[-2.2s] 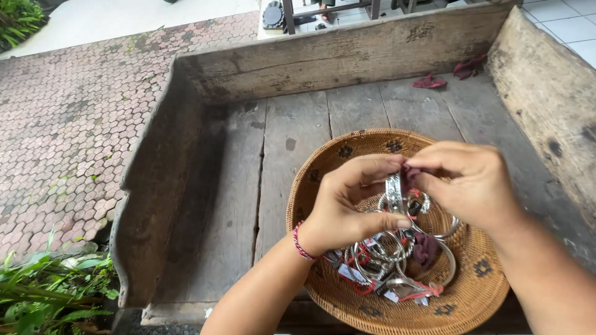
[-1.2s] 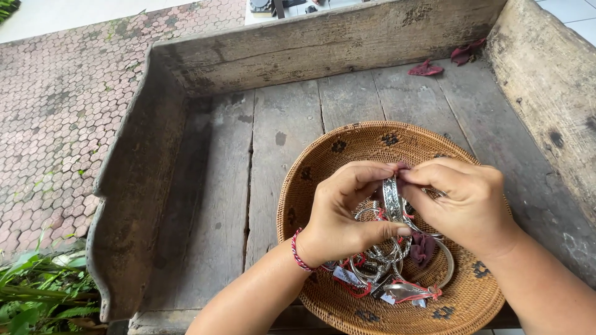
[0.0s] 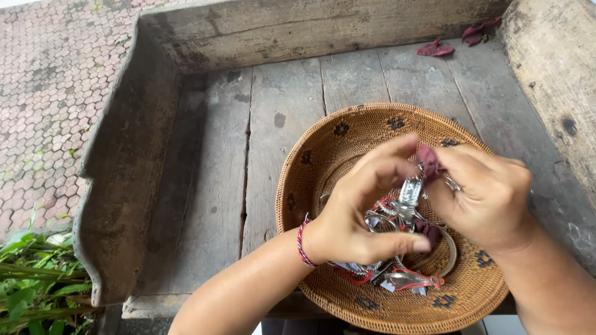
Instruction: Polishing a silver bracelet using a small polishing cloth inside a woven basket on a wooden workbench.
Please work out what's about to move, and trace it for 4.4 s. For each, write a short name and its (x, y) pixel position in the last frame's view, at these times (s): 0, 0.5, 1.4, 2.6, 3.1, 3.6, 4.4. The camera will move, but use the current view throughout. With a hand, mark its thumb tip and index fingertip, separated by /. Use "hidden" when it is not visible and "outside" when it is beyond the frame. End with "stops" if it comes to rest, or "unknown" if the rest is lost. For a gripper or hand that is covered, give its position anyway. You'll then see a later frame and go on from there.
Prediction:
engraved silver cuff bracelet: (411, 193) (412, 193) (415, 202) (418, 206) (414, 195) (418, 201) (418, 203)
small maroon polishing cloth: (428, 162) (417, 187) (426, 173) (425, 198) (436, 174) (431, 189) (415, 195)
left hand: (420, 251)/(417, 175) (420, 222)/(434, 180) (425, 236)/(415, 170) (426, 242)/(419, 171) (422, 231)/(412, 161) (428, 238)/(417, 165) (427, 240)/(424, 165)
right hand: (432, 162)/(428, 152) (410, 165)/(415, 161) (422, 162)/(430, 176) (417, 177)/(417, 168) (434, 159)/(430, 153) (425, 167)/(427, 172) (419, 179)/(423, 176)

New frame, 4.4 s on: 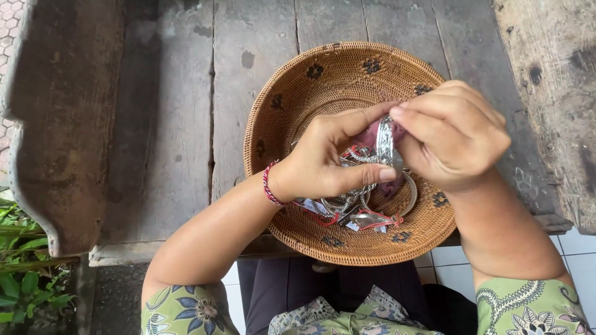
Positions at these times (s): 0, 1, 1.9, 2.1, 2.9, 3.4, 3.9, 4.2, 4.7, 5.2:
engraved silver cuff bracelet: (386, 141) (394, 99) (372, 130) (373, 138) (366, 140) (365, 145) (379, 128) (376, 137) (376, 141) (373, 134)
small maroon polishing cloth: (384, 133) (403, 125) (395, 138) (390, 148) (384, 152) (386, 152) (403, 134) (398, 149) (395, 149) (399, 137)
left hand: (391, 178)/(395, 103) (384, 142)/(360, 70) (360, 135)/(371, 136) (363, 140)/(360, 152) (359, 147)/(366, 149) (354, 145)/(358, 152) (369, 125)/(367, 135) (364, 136)/(372, 140) (366, 144)/(353, 153) (362, 134)/(363, 143)
right hand: (389, 115)/(393, 113) (397, 121)/(390, 126) (387, 142)/(381, 133) (379, 141)/(387, 145) (375, 151)/(371, 142) (384, 143)/(373, 140) (395, 135)/(385, 125) (390, 151)/(388, 148) (389, 146)/(385, 142) (394, 141)/(384, 133)

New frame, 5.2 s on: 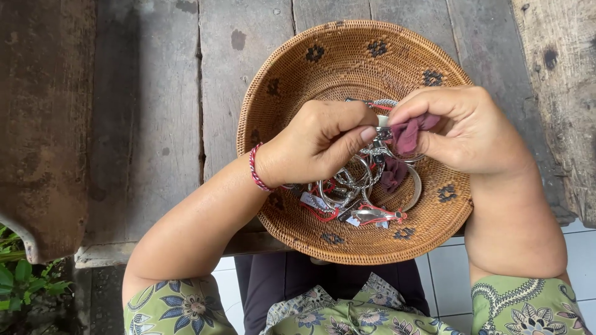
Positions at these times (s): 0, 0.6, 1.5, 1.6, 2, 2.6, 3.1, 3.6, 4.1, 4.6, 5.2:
engraved silver cuff bracelet: (383, 129) (386, 119) (386, 118) (391, 120) (387, 112) (384, 110) (390, 127) (384, 130) (385, 132) (382, 127) (384, 125)
small maroon polishing cloth: (410, 130) (432, 92) (397, 126) (408, 114) (420, 98) (394, 131) (408, 125) (396, 136) (400, 132) (391, 136) (402, 123)
left hand: (374, 132)/(373, 140) (372, 127)/(367, 136) (380, 136)/(354, 147) (379, 138)/(357, 146) (372, 125)/(371, 131) (379, 133)/(365, 144) (371, 139)/(369, 143) (376, 142)/(357, 154) (375, 140)/(351, 153) (379, 142)/(353, 155) (369, 128)/(366, 140)
right hand: (404, 134)/(393, 127) (415, 85)/(423, 77) (390, 133)/(391, 120) (406, 115)/(402, 116) (423, 107)/(417, 86) (387, 132)/(385, 117) (411, 136)/(403, 127) (401, 140)/(388, 128) (395, 142)/(393, 130) (385, 149)/(387, 136) (395, 128)/(387, 112)

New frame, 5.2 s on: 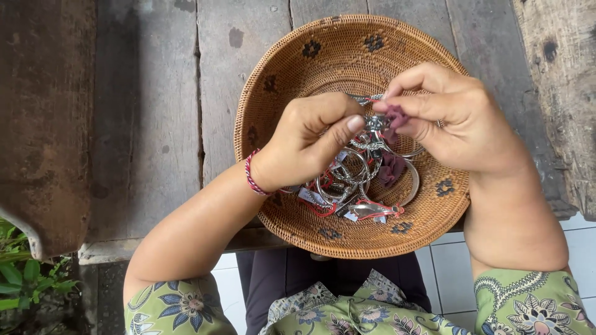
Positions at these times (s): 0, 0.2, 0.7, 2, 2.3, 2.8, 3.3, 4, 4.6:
engraved silver cuff bracelet: (377, 119) (380, 120) (377, 126) (371, 99) (373, 109) (367, 100) (383, 120) (373, 111) (381, 92)
small maroon polishing cloth: (396, 117) (385, 131) (394, 125) (392, 118) (393, 117) (378, 135) (414, 110) (386, 132) (410, 101)
left hand: (361, 122)/(359, 134) (378, 140)/(360, 155) (369, 134)/(365, 143) (369, 134)/(344, 146) (369, 139)/(360, 149) (371, 139)/(363, 146) (365, 137)/(366, 142) (375, 143)/(371, 146) (382, 139)/(371, 105)
right hand: (388, 122)/(380, 107) (377, 146)/(386, 130) (385, 139)/(389, 127) (380, 130)/(371, 115) (393, 123)/(394, 103) (374, 140)/(376, 125) (408, 116)/(400, 109) (379, 137)/(384, 126) (406, 107)/(406, 99)

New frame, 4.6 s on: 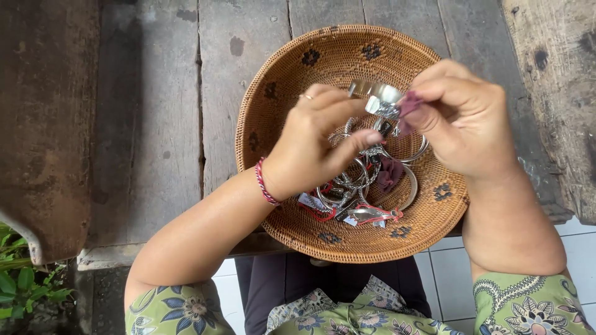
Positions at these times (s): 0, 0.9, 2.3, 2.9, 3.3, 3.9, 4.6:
engraved silver cuff bracelet: (379, 99) (374, 104) (371, 131) (381, 116) (379, 124) (375, 108) (376, 102)
small maroon polishing cloth: (408, 107) (409, 103) (399, 128) (389, 137) (408, 110) (389, 132) (400, 110)
left hand: (380, 143)/(370, 110) (370, 136)/(355, 151) (355, 134)/(352, 147) (376, 145)/(360, 153) (374, 150)/(353, 159) (375, 142)/(366, 148) (376, 141)/(356, 150)
right hand: (403, 113)/(404, 105) (409, 102)/(401, 98) (388, 138)/(387, 127) (385, 140)/(391, 126) (403, 110)/(398, 117) (379, 133)/(383, 118) (405, 111)/(396, 116)

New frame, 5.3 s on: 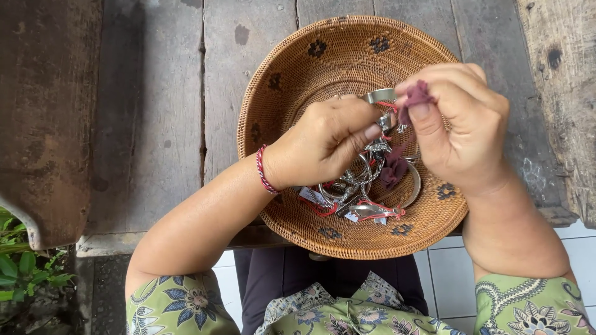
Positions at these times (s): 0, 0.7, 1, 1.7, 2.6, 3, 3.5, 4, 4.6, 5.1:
engraved silver cuff bracelet: (384, 106) (371, 95) (366, 94) (367, 95) (375, 106) (378, 112) (381, 109) (378, 113) (399, 114) (368, 110)
small maroon polishing cloth: (415, 97) (388, 117) (387, 106) (382, 103) (395, 115) (402, 110) (439, 87) (406, 97) (445, 100) (388, 136)
left hand: (377, 130)/(360, 140) (378, 132)/(362, 139) (368, 118)/(351, 130) (369, 118)/(346, 131) (376, 142)/(365, 146) (365, 130)/(365, 145) (365, 122)/(369, 136) (379, 142)/(353, 148) (374, 131)/(382, 119) (378, 146)/(355, 154)
right hand: (415, 98)/(402, 106) (382, 116)/(386, 109) (383, 107)/(375, 89) (383, 100)/(384, 105) (384, 112)/(395, 125) (396, 110)/(382, 91) (440, 85)/(418, 85) (404, 97)/(393, 97) (440, 98)/(423, 103) (386, 135)/(378, 112)

